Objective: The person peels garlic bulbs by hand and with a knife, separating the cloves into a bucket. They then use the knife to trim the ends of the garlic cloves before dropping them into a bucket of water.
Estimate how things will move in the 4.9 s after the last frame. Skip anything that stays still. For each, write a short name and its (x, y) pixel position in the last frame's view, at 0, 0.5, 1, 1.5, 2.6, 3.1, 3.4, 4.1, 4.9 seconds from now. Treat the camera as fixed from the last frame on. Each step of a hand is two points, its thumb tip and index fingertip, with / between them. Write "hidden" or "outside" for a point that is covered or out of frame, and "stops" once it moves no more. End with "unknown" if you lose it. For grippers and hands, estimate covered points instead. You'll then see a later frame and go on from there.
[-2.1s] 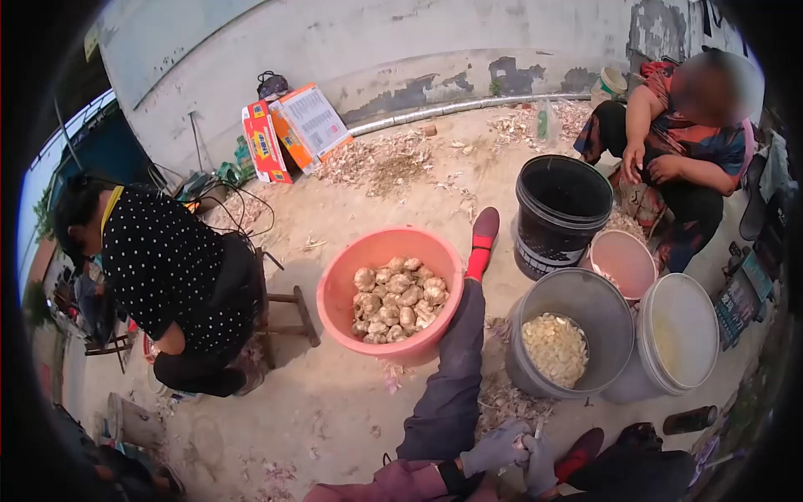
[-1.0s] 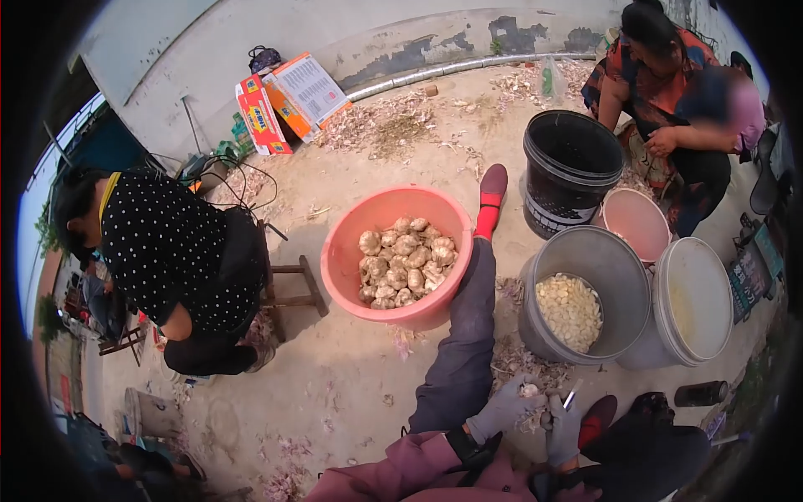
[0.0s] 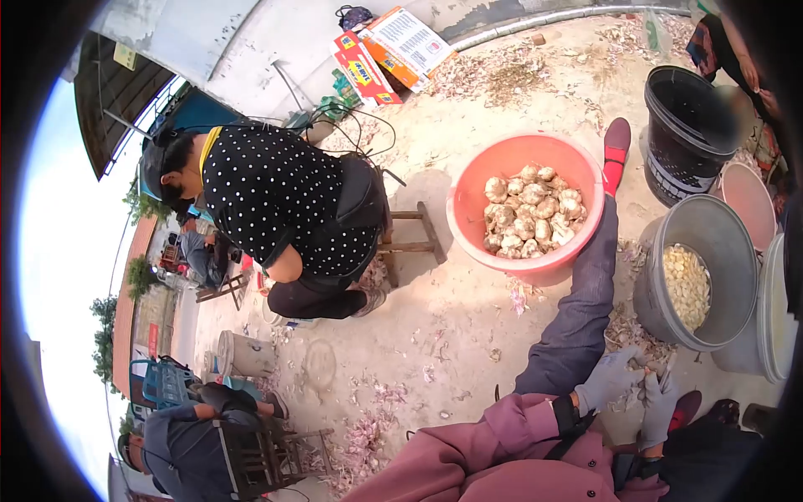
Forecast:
left hand: (641, 369)/(637, 361) (632, 380)/(627, 369) (631, 384)/(626, 379) (636, 371)/(637, 363) (637, 372)/(637, 361) (634, 371)/(630, 364) (631, 367)/(625, 362) (637, 372)/(631, 363) (637, 379)/(636, 362)
right hand: (651, 372)/(645, 368) (641, 376)/(639, 372) (640, 378)/(635, 377) (650, 374)/(647, 369) (604, 250)/(607, 234) (649, 383)/(646, 366) (657, 383)/(650, 373) (634, 396)/(637, 388) (647, 392)/(645, 379)

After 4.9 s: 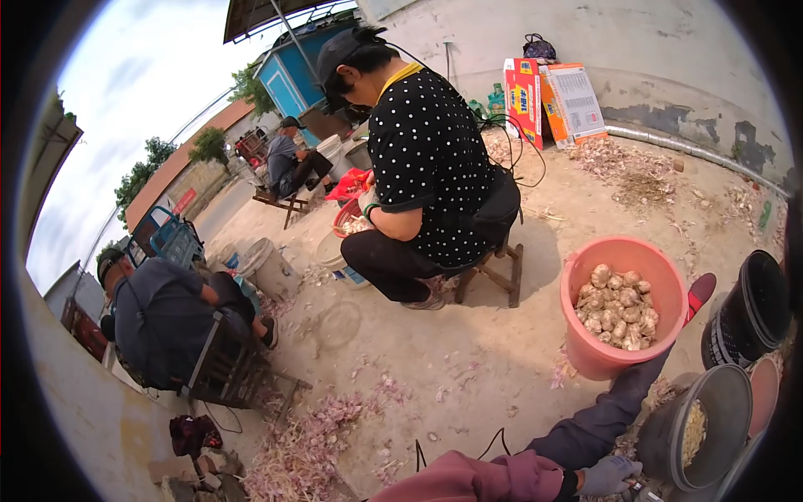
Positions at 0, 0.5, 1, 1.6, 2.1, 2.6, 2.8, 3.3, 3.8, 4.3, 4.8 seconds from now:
small metal knife: (642, 491) hidden hidden hidden hidden (652, 496) (658, 500) (654, 499) (656, 498) (648, 498) outside
garlic bulb: hidden hidden hidden hidden hidden (626, 481) (630, 482) (628, 479) (612, 488) stops

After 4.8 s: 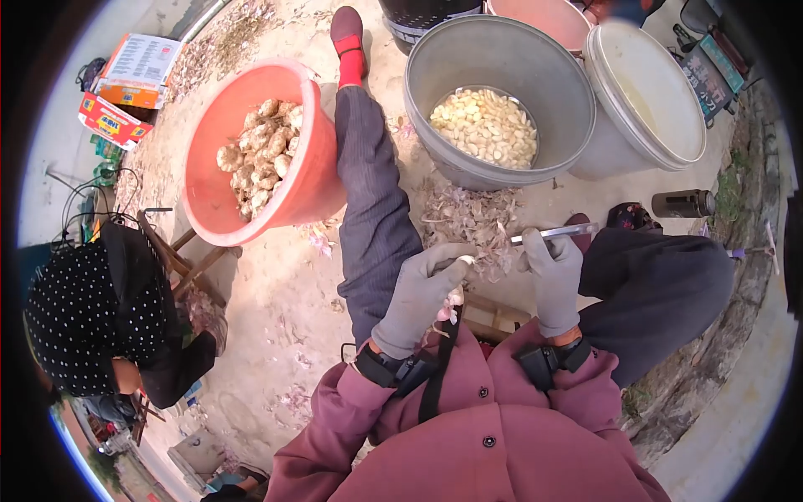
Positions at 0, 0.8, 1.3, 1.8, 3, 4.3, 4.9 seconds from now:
small metal knife: (552, 233) (521, 238) (536, 236) (528, 239) (530, 237) (535, 238) (514, 259)
garlic bulb: (450, 301) (450, 301) (453, 298) (462, 293) (452, 286) (432, 236) (450, 270)
garlic clove: (464, 260) (471, 265) (479, 245) (479, 255) (475, 250) hidden hidden
left hand: (466, 262)/(473, 258) (465, 266)/(466, 262) (467, 262)/(466, 244) (475, 253)/(482, 245) (466, 248)/(472, 243) (444, 242)/(439, 208) (465, 285)/(455, 239)
right hand: (526, 232)/(520, 232) (501, 243)/(493, 249) (512, 236)/(506, 242) (508, 244)/(496, 242) (509, 243)/(505, 260) (509, 244)/(501, 238) (476, 273)/(477, 264)

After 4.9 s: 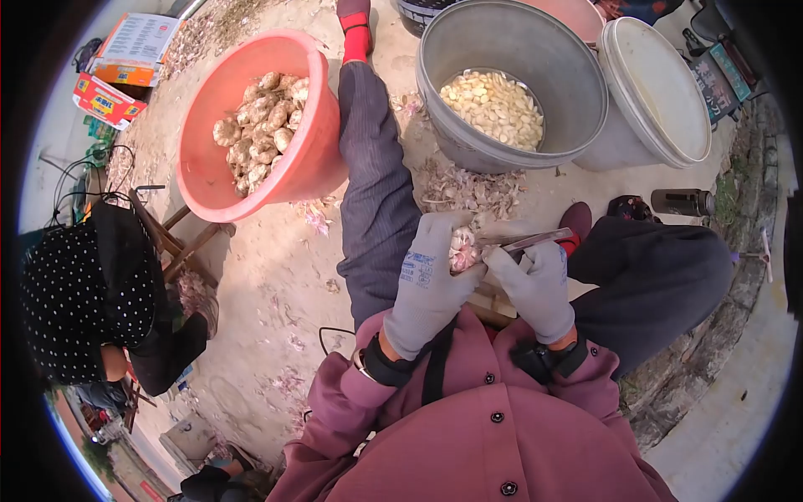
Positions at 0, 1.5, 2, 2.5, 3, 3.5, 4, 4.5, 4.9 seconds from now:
small metal knife: (529, 241) (550, 219) (546, 219) (560, 218) (553, 216) (543, 223) (553, 215) (547, 221) (544, 217)
garlic bulb: (462, 250) (470, 229) (471, 246) (471, 262) (477, 276) (476, 267) (480, 268) (463, 272) (466, 282)
garlic clove: hidden (485, 218) (494, 237) (506, 231) (500, 234) (488, 223) (498, 229) (490, 238) (499, 253)
left hand: (476, 266)/(469, 217) (485, 228)/(485, 206) (489, 243)/(495, 220) (492, 231)/(492, 221) (497, 242)/(501, 237) (485, 225)/(490, 228) (494, 230)/(497, 222) (482, 235)/(484, 228) (491, 248)/(494, 244)
right hand: (491, 254)/(491, 245) (525, 218)/(516, 216) (520, 223)/(512, 218) (539, 217)/(530, 219) (527, 216)/(522, 212) (509, 225)/(505, 229) (532, 215)/(522, 216) (521, 222)/(513, 215) (517, 224)/(508, 217)

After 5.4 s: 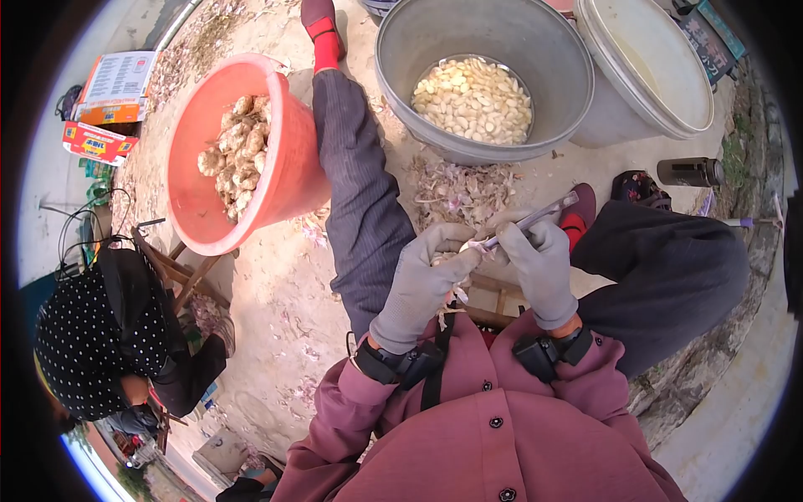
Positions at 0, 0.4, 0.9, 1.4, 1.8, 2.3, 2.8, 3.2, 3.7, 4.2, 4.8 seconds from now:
small metal knife: (532, 220) (535, 236) (504, 228) (545, 234) (583, 240) (637, 250) (601, 244) (635, 247) (563, 243) (527, 239) (525, 258)
garlic bulb: (452, 274) (448, 284) (427, 275) (443, 277) (464, 271) (528, 132) hidden (586, 106) (454, 247) (436, 258) (437, 250)
garlic clove: (472, 248) (470, 238) (440, 229) (461, 236) (482, 230) (537, 85) hidden hidden hidden hidden hidden
left hand: (475, 250)/(474, 239) (464, 242)/(471, 232) (428, 228)/(441, 226) (448, 231)/(460, 233) (471, 224)/(480, 226) (529, 81)/(526, 68) unknown
right hand: (504, 226)/(494, 223) (520, 241)/(500, 253) (489, 256)/(494, 258) outside/(509, 483) outside (622, 285)/(597, 273) (590, 263)/(570, 251) (617, 266)/(601, 231) (535, 257)/(519, 225) (500, 254)/(486, 224) (497, 265)/(491, 243)

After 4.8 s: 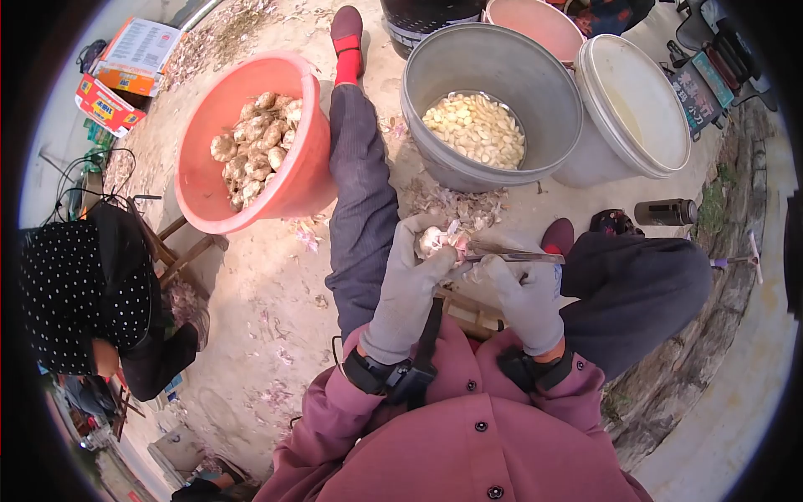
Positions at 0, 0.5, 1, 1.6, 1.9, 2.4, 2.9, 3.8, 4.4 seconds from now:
small metal knife: (514, 256) (514, 250) (514, 244) (523, 234) (523, 236) (530, 232) (519, 232) (514, 245) (522, 242)
garlic bulb: (442, 243) (433, 244) (442, 242) (454, 245) (455, 244) (446, 251) (448, 271) stops
left hand: (450, 245)/(444, 224) (451, 248)/(441, 228) (462, 242)/(446, 227) (463, 248)/(456, 231) (466, 241)/(461, 230) (469, 261)/(465, 246) (450, 236)/(459, 250) (454, 234)/(460, 234) (456, 235)/(459, 234)
right hand: (491, 260)/(487, 242) (468, 269)/(469, 244) (489, 245)/(483, 234) (504, 232)/(493, 235) (503, 236)/(493, 240) (504, 233)/(496, 235) (510, 230)/(493, 235) (488, 250)/(481, 237) (497, 247)/(489, 234)

